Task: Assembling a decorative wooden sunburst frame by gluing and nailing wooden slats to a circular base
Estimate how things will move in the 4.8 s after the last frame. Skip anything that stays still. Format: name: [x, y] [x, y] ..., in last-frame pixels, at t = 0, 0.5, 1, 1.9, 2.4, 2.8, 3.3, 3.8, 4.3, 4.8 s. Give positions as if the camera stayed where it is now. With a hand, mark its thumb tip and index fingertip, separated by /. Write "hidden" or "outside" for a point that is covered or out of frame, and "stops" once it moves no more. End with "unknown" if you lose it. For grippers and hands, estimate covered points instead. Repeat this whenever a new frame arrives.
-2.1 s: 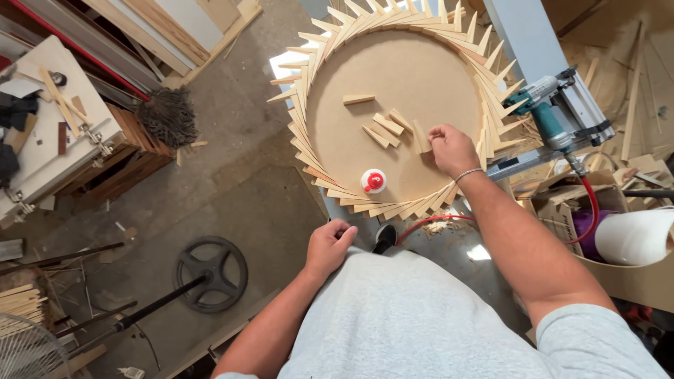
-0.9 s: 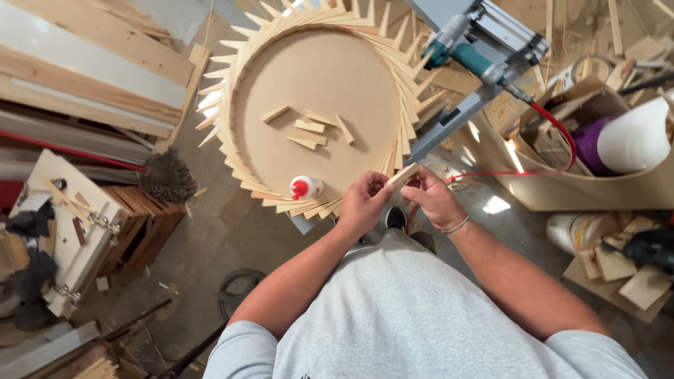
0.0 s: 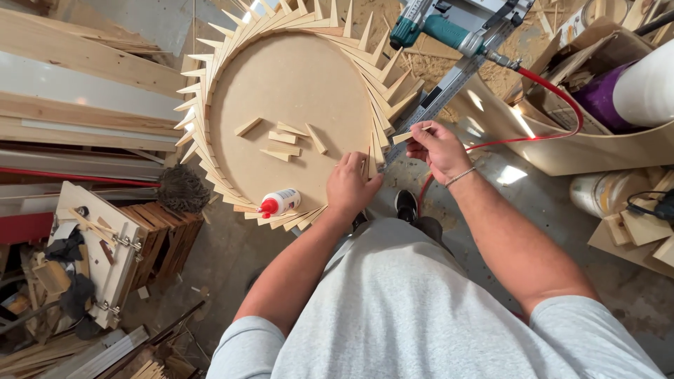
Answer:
small wooden wedge slat: [411, 134] [402, 129] [402, 126] stops
left hand: [380, 179]/[365, 161] [381, 129]/[373, 131] [389, 131]/[371, 133] stops
right hand: [415, 128]/[414, 129] [405, 124]/[406, 124] [402, 121]/[404, 121] [391, 127]/[386, 140] [403, 148]/[393, 147] [392, 157]/[396, 134] [391, 155]/[394, 134] [393, 152]/[388, 138] [404, 135]/[389, 141] [404, 165]/[391, 161]

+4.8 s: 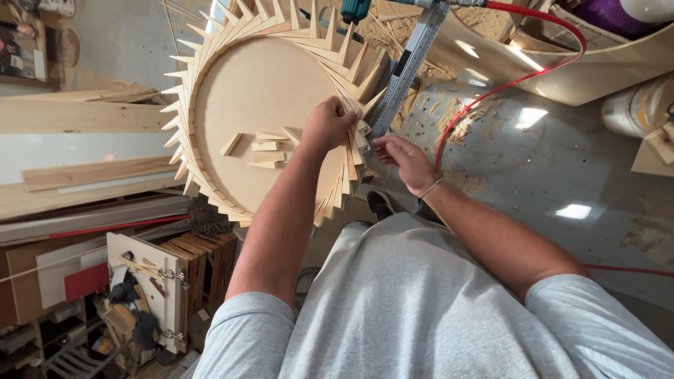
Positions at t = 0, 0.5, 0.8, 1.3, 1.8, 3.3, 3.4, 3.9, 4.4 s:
right hand: [389, 142]/[376, 141] [387, 137]/[375, 132] [378, 138]/[371, 132] [375, 133]/[373, 129] [377, 131]/[373, 128] [393, 122]/[399, 118] [405, 99]/[413, 101] [369, 95]/[379, 98] [366, 89]/[378, 83]

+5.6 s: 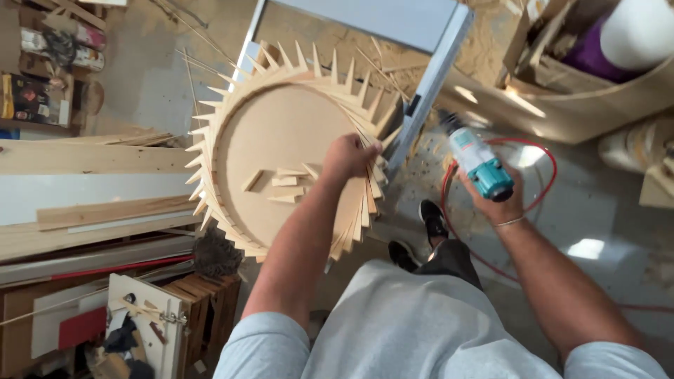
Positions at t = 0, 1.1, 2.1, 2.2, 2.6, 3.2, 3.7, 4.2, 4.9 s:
small wooden wedge slat: [311, 171] [311, 171] [311, 171] [311, 171] [311, 171] [311, 171] [308, 171] [345, 179] [407, 194]
teal pneumatic nail gun: [476, 160] [433, 194] [474, 198] [482, 174] [433, 43] [390, 25] [382, 36] [391, 39] [391, 39]
left hand: [382, 148]/[361, 155] [377, 145]/[361, 155] [373, 144]/[362, 153] [373, 149]/[363, 154] [378, 149]/[366, 157] [374, 141]/[364, 155] [337, 169]/[318, 172] [369, 195]/[363, 192] [398, 209]/[392, 202]
right hand: [470, 168]/[485, 155] [419, 195]/[428, 196] [457, 206]/[470, 211] [472, 200]/[486, 195] [444, 75]/[443, 22] [412, 33]/[389, 11] [399, 58]/[397, 9] [398, 142]/[388, 150] [418, 180]/[410, 174]

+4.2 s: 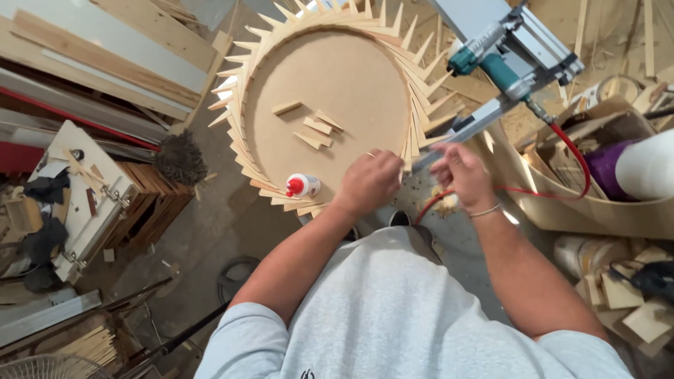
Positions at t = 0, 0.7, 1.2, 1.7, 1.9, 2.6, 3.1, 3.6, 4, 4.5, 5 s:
small wooden wedge slat: [382, 152] [430, 193] [435, 168] [426, 158] [429, 157] [429, 157] [429, 158] [434, 159] stops
teal pneumatic nail gun: [485, 54] [485, 54] [485, 54] [485, 54] [485, 54] [485, 54] [485, 54] [485, 54] [489, 50] [492, 51] [561, 178]
left hand: [398, 177]/[396, 171] [418, 201]/[418, 193] [400, 173]/[392, 157] [405, 151]/[400, 153] [414, 156]/[400, 154] [414, 161]/[397, 153] [402, 153]/[396, 151] [420, 162]/[399, 157] stops
right hand: [452, 146]/[434, 148] [446, 187]/[439, 179] [438, 165]/[437, 167] [427, 153]/[430, 156] [427, 151]/[429, 155] [417, 154]/[415, 162] [424, 154]/[413, 162] [461, 155]/[458, 161] [480, 81]/[513, 48] [494, 79]/[511, 59] [540, 182]/[540, 184]

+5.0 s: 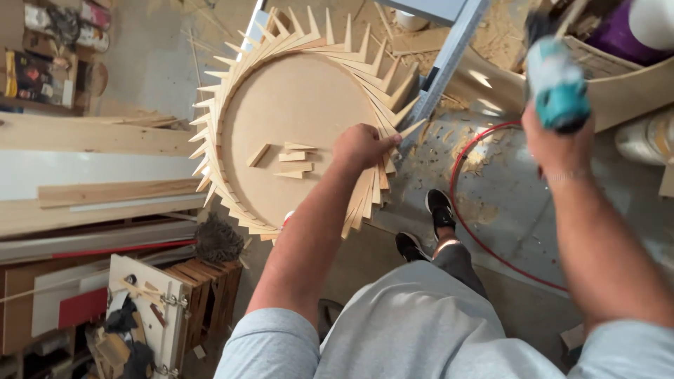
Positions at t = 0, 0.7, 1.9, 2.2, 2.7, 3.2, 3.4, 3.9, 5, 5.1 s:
small wooden wedge slat: [410, 130] [409, 129] [408, 129] [410, 129] [409, 128] [405, 127] [406, 126] [386, 91] stops
small wooden wedge slat: [299, 146] [299, 146] [299, 146] [299, 146] [299, 146] [299, 146] [299, 146] [299, 146] [392, 125] [412, 136]
teal pneumatic nail gun: [555, 79] [440, 204] [476, 181] [501, 103] outside outside outside outside stops
round wooden sunburst frame: [298, 131] [298, 131] [298, 131] [298, 131] [298, 131] [298, 131] [298, 131] [291, 138] [281, 155] [281, 153]
left hand: [402, 137]/[376, 153] [398, 138]/[376, 153] [398, 138]/[379, 152] [392, 134]/[382, 144] [384, 128]/[381, 144] [382, 121]/[383, 147] [383, 125]/[381, 148] [379, 225]/[353, 203] [383, 208]/[358, 193] [385, 207]/[360, 183]
right hand: [537, 95]/[540, 96] [431, 201]/[435, 203] [455, 190]/[478, 175] [488, 133]/[522, 86] outside [425, 19]/outside [425, 24]/outside [354, 96]/[349, 80] [409, 130]/[415, 127] [427, 139]/[433, 135]

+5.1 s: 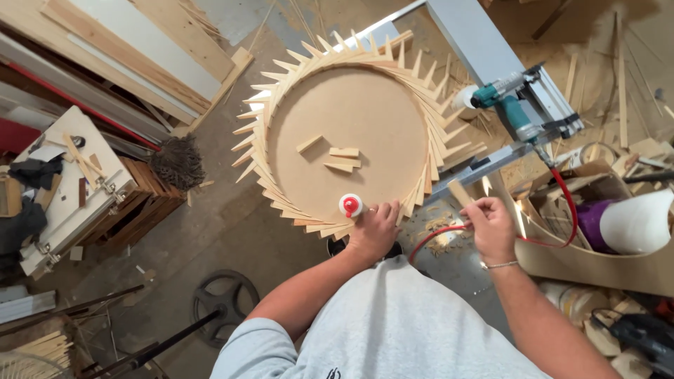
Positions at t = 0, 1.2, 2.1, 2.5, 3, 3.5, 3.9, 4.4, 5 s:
small wooden wedge slat: [462, 197] [463, 199] [444, 192] [445, 188] [450, 187] stops
teal pneumatic nail gun: [505, 97] [505, 97] [505, 97] [505, 97] [505, 97] [505, 97] [505, 97] [508, 95] [531, 92]
round wooden sunburst frame: [349, 140] [376, 138] stops
left hand: [399, 233]/[396, 203] [445, 202]/[424, 175] [424, 217]/[411, 196] [434, 199]/[415, 194] [438, 190]/[419, 191] [439, 190]/[421, 190] stops
right hand: [467, 205]/[473, 205] [464, 197]/[459, 197] [440, 188]/[442, 192] [442, 185]/[442, 187] [436, 184]/[429, 190] [434, 185]/[429, 191] [465, 187]/[431, 191] [499, 120]/[527, 102] [517, 111]/[550, 100]

